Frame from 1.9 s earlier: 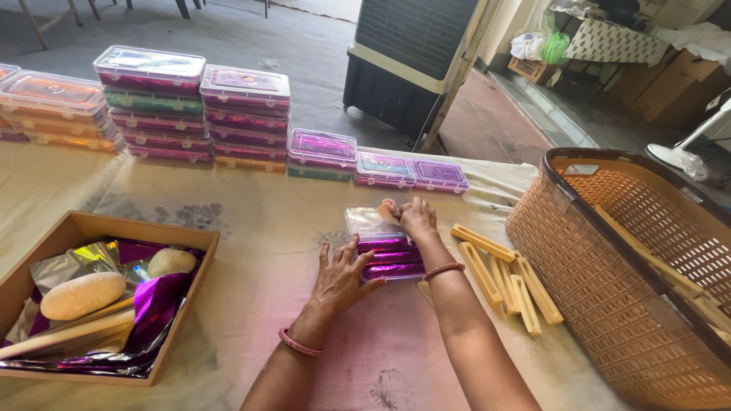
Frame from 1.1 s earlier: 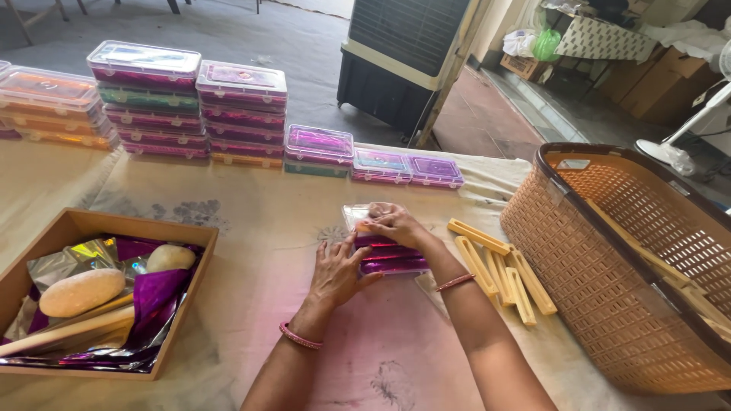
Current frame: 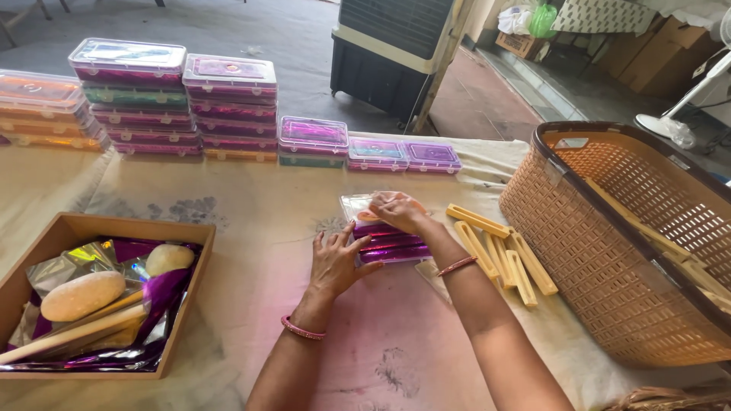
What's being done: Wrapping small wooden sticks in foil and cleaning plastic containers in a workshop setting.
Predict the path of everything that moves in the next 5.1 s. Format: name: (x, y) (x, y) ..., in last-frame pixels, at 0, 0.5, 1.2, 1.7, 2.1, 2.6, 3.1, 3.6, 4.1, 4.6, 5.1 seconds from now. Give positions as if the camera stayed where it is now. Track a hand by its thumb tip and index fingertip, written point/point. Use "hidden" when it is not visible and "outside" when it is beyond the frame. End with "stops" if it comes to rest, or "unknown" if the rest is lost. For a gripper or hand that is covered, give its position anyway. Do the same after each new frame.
pale pink cloth: (379, 212) (423, 200) (430, 220) (504, 210) (388, 272) (396, 254) (404, 260) (383, 252) (403, 265) (434, 256) (429, 265)
left hand: (382, 267)/(367, 237) (383, 266)/(370, 236) (385, 268)/(356, 213) (382, 270)/(372, 239) (381, 274)/(370, 254) (384, 283)/(358, 213) (381, 281)/(348, 214) (372, 265)/(346, 212) (383, 281)/(351, 217) (384, 280)/(360, 224) (384, 280)/(360, 224)
right hand: (371, 212)/(367, 204) (422, 201)/(421, 197) (445, 204)/(431, 215) (527, 195)/(537, 200) (384, 259)/(384, 237) (400, 229)/(404, 223) (400, 234)/(401, 231) (363, 250)/(367, 228) (409, 276)/(393, 265) (422, 232)/(418, 226) (424, 260)/(429, 246)

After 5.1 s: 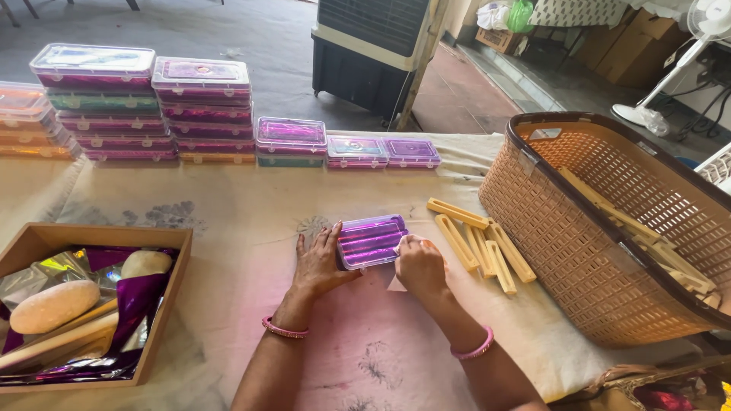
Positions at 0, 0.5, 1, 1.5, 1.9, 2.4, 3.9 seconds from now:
pale pink cloth: (407, 259) (376, 229) (396, 244) (368, 235) (408, 240) (364, 239) (404, 249)
left hand: (363, 276)/(337, 222) (365, 277)/(331, 218) (361, 279)/(332, 218) (361, 278)/(328, 217) stops
right hand: (401, 254)/(405, 241) (355, 240)/(350, 234) (388, 224)/(390, 220) (358, 261)/(343, 252) (401, 257)/(396, 249) (348, 254)/(342, 252) (402, 254)/(394, 257)

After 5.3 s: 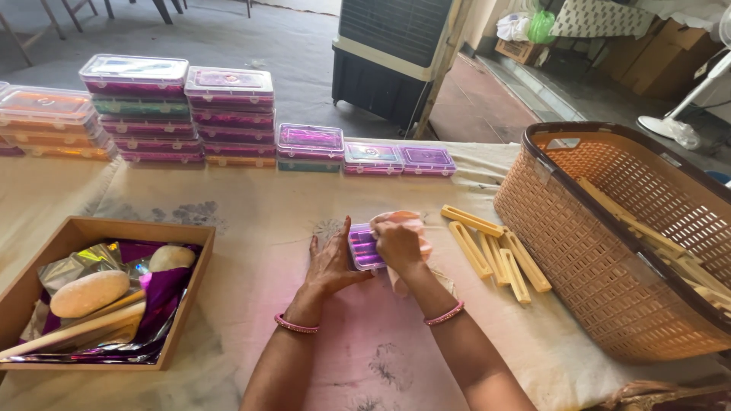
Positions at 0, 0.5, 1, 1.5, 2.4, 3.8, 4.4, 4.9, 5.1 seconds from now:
pale pink cloth: (404, 237) (430, 267) (415, 275) (389, 253) (392, 243) (427, 226) (388, 242) (416, 240) (421, 252)
left hand: (373, 279)/(345, 215) (372, 279)/(347, 215) (373, 279)/(345, 215) (355, 261)/(346, 215) (370, 276)/(342, 214) stops
right hand: (377, 231)/(374, 231) (395, 260)/(398, 254) (391, 250)/(395, 252) (357, 264)/(358, 263) (372, 244)/(363, 233) (388, 219)/(400, 206) (344, 251)/(348, 222) (387, 219)/(398, 208) (392, 228)/(414, 213)

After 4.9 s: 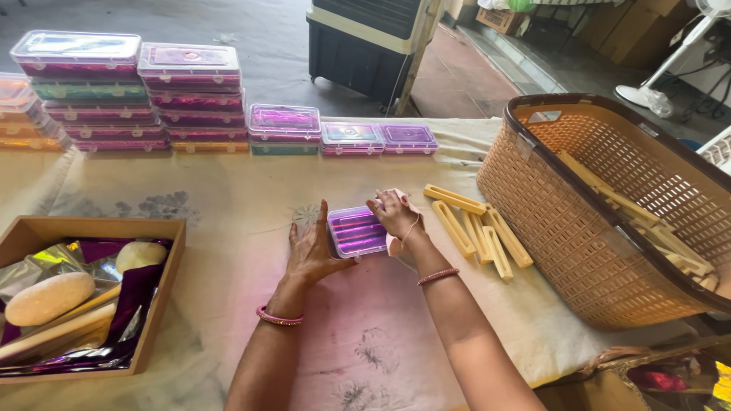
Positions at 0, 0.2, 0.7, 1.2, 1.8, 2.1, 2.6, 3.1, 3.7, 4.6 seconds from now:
pale pink cloth: (399, 224) (404, 235) (372, 225) (399, 216) (357, 227) (357, 227) (357, 216) (419, 215) (384, 213) (428, 222)
left hand: (356, 265)/(318, 200) (356, 265)/(321, 202) (349, 260)/(320, 201) (357, 264)/(321, 200) (350, 260)/(314, 199) (357, 264)/(312, 199) (340, 252)/(327, 201) (355, 254)/(330, 204) (355, 254)/(328, 201) (352, 248)/(340, 213)
right hand: (368, 203)/(379, 191) (373, 212)/(395, 196) (321, 237)/(328, 207) (355, 196)/(370, 198) (331, 244)/(324, 233) (340, 244)/(337, 246) (330, 219)/(326, 206) (373, 200)/(395, 183) (339, 228)/(349, 197) (404, 214)/(406, 209)

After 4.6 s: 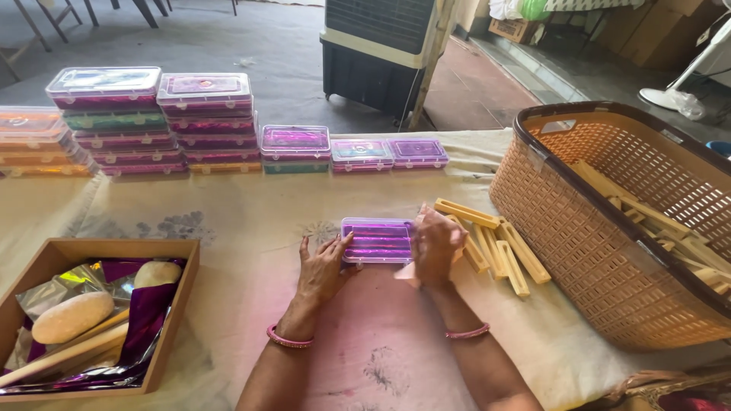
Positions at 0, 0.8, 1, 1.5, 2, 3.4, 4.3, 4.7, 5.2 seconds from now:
clear plastic box of purple foil rolls: (378, 240) (379, 190) (387, 156) (363, 135) (361, 134) (357, 147) stops
pale pink cloth: (440, 240) (441, 237) (441, 237) (441, 237) (441, 237) (441, 237) (435, 232) (336, 262) (359, 252)
slotted yellow wooden stick: (472, 250) (472, 250) (472, 250) (472, 250) (472, 250) (474, 249) (347, 274) (317, 275) (324, 274)
slotted yellow wooden stick: (491, 252) (491, 252) (491, 252) (491, 252) (491, 252) (498, 265) (348, 340) stops
left hand: (362, 267)/(349, 232) (353, 251)/(332, 213) (354, 256)/(339, 226) (354, 250)/(341, 242) (353, 249)/(340, 241) (345, 286)/(337, 266) (350, 294)/(332, 262) (309, 270)/(300, 250) (320, 283)/(307, 244)
right hand: (413, 233)/(416, 227) (383, 215)/(385, 194) (388, 179)/(389, 159) (371, 151)/(365, 139) (353, 151)/(358, 138) (478, 249)/(482, 245) (412, 258)/(423, 236) (337, 276)/(331, 267) (354, 270)/(342, 258)

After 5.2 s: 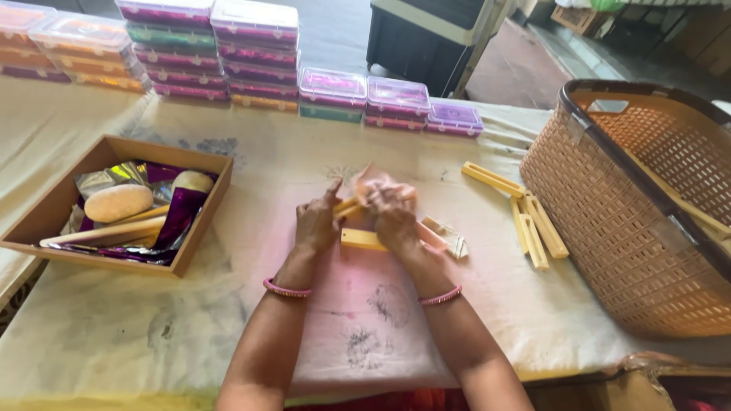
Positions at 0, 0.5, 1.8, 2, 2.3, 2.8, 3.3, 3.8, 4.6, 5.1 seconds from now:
pale pink cloth: (386, 194) (396, 189) (374, 193) (366, 198) (387, 191) (376, 196) (374, 203) (359, 214) (369, 201) (379, 205)
slotted yellow wooden stick: (352, 204) (362, 206) (359, 208) (368, 206) (363, 207) (361, 206) (371, 205) (352, 187) (371, 201) (372, 204)
left hand: (344, 219)/(339, 179) (351, 220)/(343, 178) (351, 222)/(340, 183) (345, 218)/(338, 181) (352, 222)/(340, 181) (351, 221)/(343, 174) (353, 219)/(354, 178) (338, 205)/(325, 168) (344, 215)/(342, 175) (345, 216)/(354, 179)
right hand: (378, 213)/(369, 200) (380, 203)/(380, 186) (369, 210)/(366, 204) (355, 221)/(346, 215) (386, 200)/(386, 197) (372, 216)/(373, 195) (364, 218)/(357, 194) (365, 217)/(358, 210) (351, 223)/(346, 211) (357, 223)/(353, 193)

